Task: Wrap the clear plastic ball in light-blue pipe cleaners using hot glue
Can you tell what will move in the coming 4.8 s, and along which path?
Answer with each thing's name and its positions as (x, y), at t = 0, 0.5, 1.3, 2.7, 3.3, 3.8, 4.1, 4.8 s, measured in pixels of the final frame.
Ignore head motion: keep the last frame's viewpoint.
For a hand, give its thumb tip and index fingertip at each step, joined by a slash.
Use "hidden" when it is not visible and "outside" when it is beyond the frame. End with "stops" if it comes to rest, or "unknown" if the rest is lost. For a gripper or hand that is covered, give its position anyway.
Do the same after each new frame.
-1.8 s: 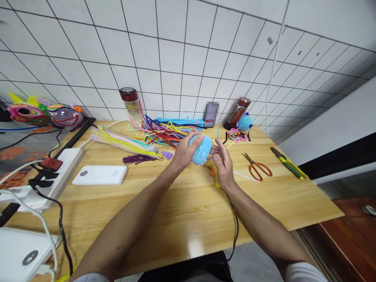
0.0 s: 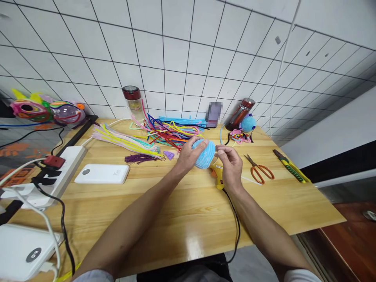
clear plastic ball half wrapped in light-blue pipe cleaners: (204, 154) (211, 147) (204, 148) (209, 152) (207, 150) (207, 151) (200, 159) (184, 175)
left hand: (207, 140)/(205, 142) (203, 144)/(206, 129) (188, 131)/(205, 131) (209, 142)/(206, 137) (210, 148)/(204, 139) (201, 136)/(204, 143) (200, 156)/(194, 148) (189, 188)/(179, 158)
right hand: (219, 150)/(217, 150) (221, 157)/(219, 137) (204, 163)/(216, 138) (215, 148)/(209, 145) (219, 147)/(209, 145) (217, 148)/(209, 147) (210, 154)/(202, 150) (189, 181)/(190, 155)

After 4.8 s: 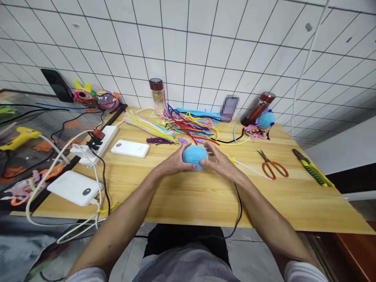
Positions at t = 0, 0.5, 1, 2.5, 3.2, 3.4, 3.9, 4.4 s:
left hand: (198, 168)/(192, 143) (198, 167)/(191, 145) (187, 163)/(186, 142) (197, 165)/(193, 143) stops
right hand: (199, 161)/(202, 142) (200, 164)/(203, 141) (202, 168)/(200, 148) (202, 160)/(202, 150) (203, 160)/(202, 150) (207, 159)/(203, 149) (207, 158)/(204, 150) (216, 151)/(214, 150)

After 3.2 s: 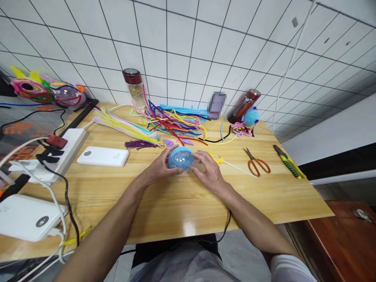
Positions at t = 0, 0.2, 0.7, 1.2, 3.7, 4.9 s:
left hand: (184, 171)/(178, 145) (184, 169)/(178, 147) (184, 171)/(177, 146) (184, 169)/(178, 146) (179, 166)/(171, 150) (179, 166)/(171, 152)
right hand: (190, 166)/(190, 155) (194, 164)/(190, 154) (195, 162)/(192, 154) (204, 155)/(202, 154) (260, 119)/(264, 120) unknown

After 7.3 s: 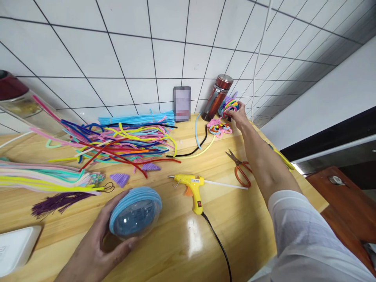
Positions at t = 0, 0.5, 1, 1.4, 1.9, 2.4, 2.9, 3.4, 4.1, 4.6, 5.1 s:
left hand: (135, 225)/(125, 194) (134, 224)/(124, 189) (140, 225)/(128, 187) (145, 224)/(128, 187) (146, 226)/(128, 189) (146, 226)/(127, 187) (146, 225)/(123, 189) (146, 226)/(122, 189) (153, 231)/(129, 187) (138, 235)/(133, 190) (142, 247)/(134, 184)

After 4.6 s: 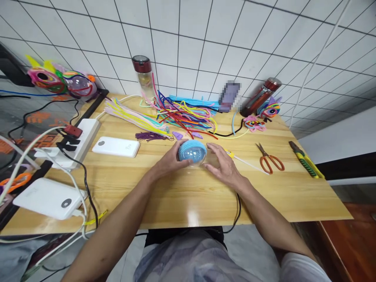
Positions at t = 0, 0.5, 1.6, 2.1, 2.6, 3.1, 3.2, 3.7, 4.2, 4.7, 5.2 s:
left hand: (194, 161)/(189, 141) (196, 167)/(189, 139) (196, 163)/(191, 143) (197, 163)/(189, 140) (198, 164)/(190, 142) (196, 167)/(191, 141) (196, 168)/(190, 140) (198, 167)/(192, 140) stops

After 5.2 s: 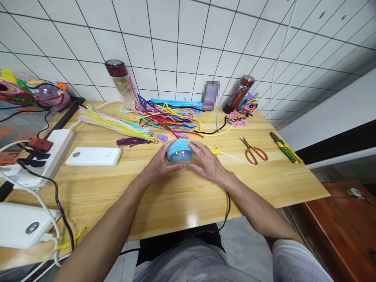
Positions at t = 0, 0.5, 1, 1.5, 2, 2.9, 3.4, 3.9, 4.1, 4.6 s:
right hand: (188, 165)/(187, 142) (189, 166)/(188, 142) (189, 166)/(190, 141) (189, 166)/(189, 142) (189, 166)/(190, 141) (190, 165)/(194, 139) (191, 167)/(197, 138) (186, 168)/(187, 144) (192, 159)/(193, 139) (208, 143)/(210, 130)

